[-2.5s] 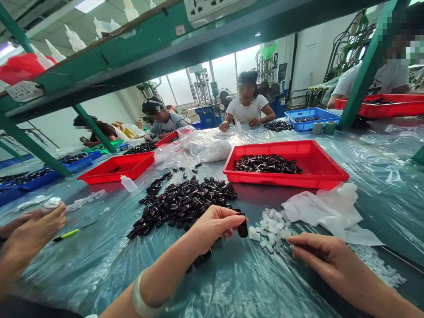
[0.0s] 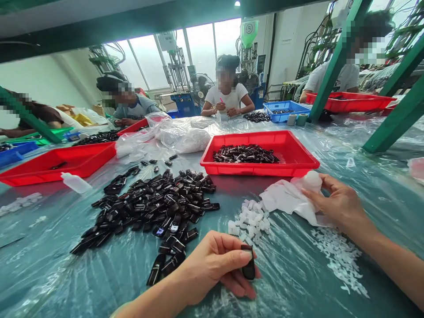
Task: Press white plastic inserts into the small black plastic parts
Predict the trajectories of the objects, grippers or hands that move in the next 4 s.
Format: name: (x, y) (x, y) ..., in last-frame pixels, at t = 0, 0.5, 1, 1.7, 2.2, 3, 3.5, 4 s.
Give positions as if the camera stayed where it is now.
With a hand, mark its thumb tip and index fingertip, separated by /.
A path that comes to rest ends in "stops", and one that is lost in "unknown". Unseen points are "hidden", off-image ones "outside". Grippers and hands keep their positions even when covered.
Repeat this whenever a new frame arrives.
small black plastic shell: (248, 262) (258, 274) (261, 279) stops
translucent squeeze bottle: (309, 184) (280, 238) (277, 246) (280, 250) (280, 253) (277, 249) stops
left hand: (254, 253)/(257, 264) (267, 290)/(267, 295) (270, 293)/(268, 301) (269, 295)/(268, 305) stops
right hand: (304, 188)/(306, 178) (293, 229)/(268, 228) (288, 245)/(264, 240) (290, 243)/(268, 244) (295, 250)/(268, 250) (295, 254)/(266, 248) (294, 248)/(268, 247) (288, 246)/(267, 243)

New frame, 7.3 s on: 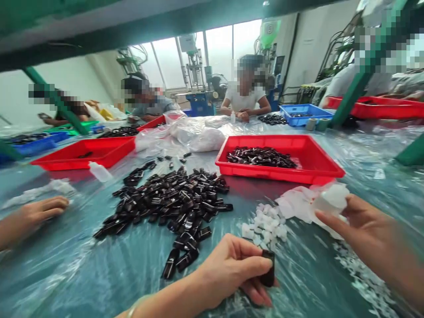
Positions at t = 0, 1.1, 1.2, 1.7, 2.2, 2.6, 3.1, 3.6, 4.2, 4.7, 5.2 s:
small black plastic shell: (267, 268) (265, 256) (264, 255) (268, 255) (269, 258) (276, 266) (281, 273) (278, 272) (279, 273) (279, 269) (276, 266)
white plastic insert: hidden hidden hidden (285, 231) (296, 230) (296, 250) (288, 260) (281, 263) (281, 265) (280, 259) hidden
left hand: (278, 263)/(278, 284) (256, 227)/(276, 261) (256, 227)/(276, 260) (260, 229)/(276, 263) (262, 234)/(277, 264) (286, 278)/(290, 277) (289, 288)/(294, 279) (289, 284)/(298, 282) (288, 283)/(298, 282) (287, 278)/(292, 286) (287, 274)/(288, 281)

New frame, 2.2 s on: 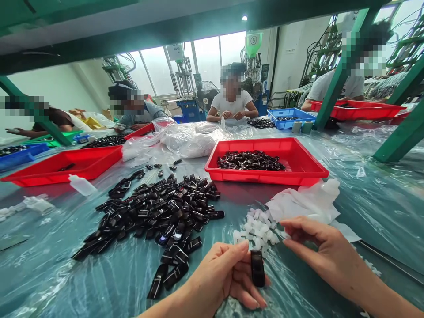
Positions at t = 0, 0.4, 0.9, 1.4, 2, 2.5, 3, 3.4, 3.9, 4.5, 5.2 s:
small black plastic shell: (258, 269) (266, 276) (271, 283) (268, 282) (269, 283) (269, 278) (265, 277) (265, 277) (265, 276) (273, 288) (271, 285)
white plastic insert: (285, 235) (284, 257) (276, 270) (269, 273) (269, 274) (268, 268) hidden hidden hidden hidden hidden
left hand: (250, 243)/(267, 274) (275, 289)/(280, 287) (279, 299)/(284, 288) (278, 295)/(288, 291) (278, 293)/(288, 291) (277, 288)/(282, 296) (276, 284)/(278, 291) (273, 282)/(278, 293) (267, 268)/(277, 289) (280, 299)/(285, 307) (282, 296)/(285, 304)
right hand: (284, 238)/(278, 230) (280, 265)/(279, 257) (282, 272)/(272, 276) (281, 279)/(267, 287) (281, 279)/(271, 291) (284, 275)/(275, 287) (333, 243)/(344, 258) (319, 240)/(327, 250) (287, 260)/(296, 267) (279, 276)/(273, 286) (279, 278)/(262, 285)

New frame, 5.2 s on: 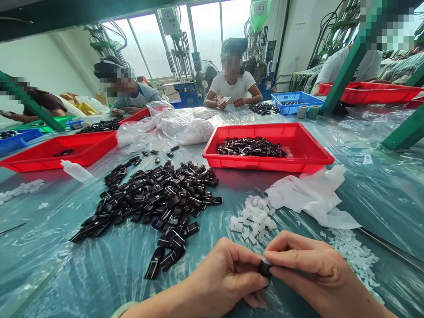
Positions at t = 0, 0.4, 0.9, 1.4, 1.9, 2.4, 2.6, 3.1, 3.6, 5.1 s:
small black plastic shell: (265, 269) (264, 267) (261, 259) (251, 156) hidden hidden hidden hidden hidden hidden
small black plastic shell: (214, 201) (214, 201) (214, 201) (214, 201) (215, 203) (222, 227) (249, 232) (251, 244) (251, 250) (251, 248)
left hand: (276, 280)/(278, 287) (274, 280)/(276, 288) (270, 266)/(271, 274) (257, 153)/(256, 153) (211, 212)/(211, 215) (226, 226)/(224, 238) (256, 224)/(258, 239) (258, 234)/(260, 246) (255, 235)/(257, 256) (256, 235)/(248, 258)
right hand: (274, 264)/(256, 271) (273, 264)/(260, 271) (275, 254)/(262, 229) (273, 250)/(259, 237) (274, 254)/(263, 251) (274, 255)/(261, 246) (274, 255)/(264, 254) (274, 257)/(265, 264) (274, 257)/(266, 266) (284, 243)/(272, 247)

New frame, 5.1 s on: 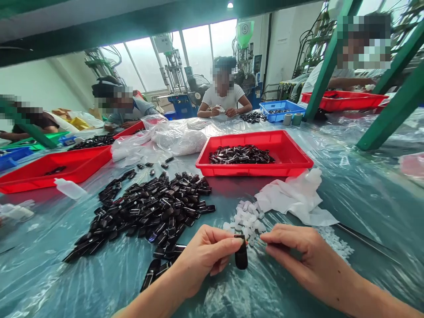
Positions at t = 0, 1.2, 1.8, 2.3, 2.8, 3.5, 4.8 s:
small black plastic shell: (241, 252) (252, 270) (253, 270) (254, 272) (252, 266) (247, 266) (254, 267)
metal tweezers: (363, 239) hidden (304, 230) (317, 248) (306, 237) (295, 225) (276, 225)
left hand: (243, 239)/(238, 261) (255, 278)/(263, 275) (254, 278)/(264, 280) (255, 279)/(261, 295) (253, 272)/(258, 291) (251, 270)/(262, 268) (262, 293)/(270, 267)

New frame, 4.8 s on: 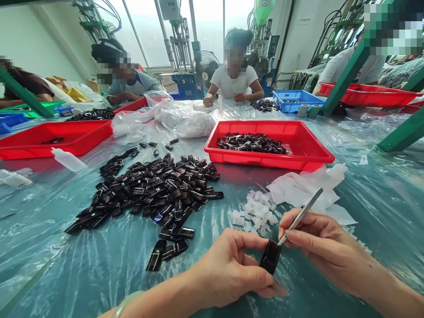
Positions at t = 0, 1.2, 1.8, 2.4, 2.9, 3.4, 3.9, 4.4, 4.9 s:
small black plastic shell: (270, 257) (270, 259) (270, 257) (275, 264) (275, 264) (275, 262) (275, 263) (272, 256) (274, 256)
metal tweezers: (300, 217) (300, 218) (344, 196) (353, 196) stops
white plastic insert: hidden hidden hidden (280, 251) (280, 252) (289, 246) (282, 252) (276, 246) hidden
left hand: (282, 286)/(287, 258) (281, 283)/(287, 262) (283, 284)/(281, 258) (291, 290)/(293, 267) (286, 288)/(291, 272) (291, 282)/(291, 267) (290, 284)/(298, 275) (286, 278)/(296, 268) (290, 273)/(293, 273)
right hand: (287, 231)/(284, 231) (283, 234)/(281, 232) (319, 209)/(317, 207) (355, 191)/(383, 203) (290, 267)/(270, 261) (292, 251)/(285, 248) (291, 257)/(287, 262) (286, 259)/(281, 258) (290, 249)/(290, 252)

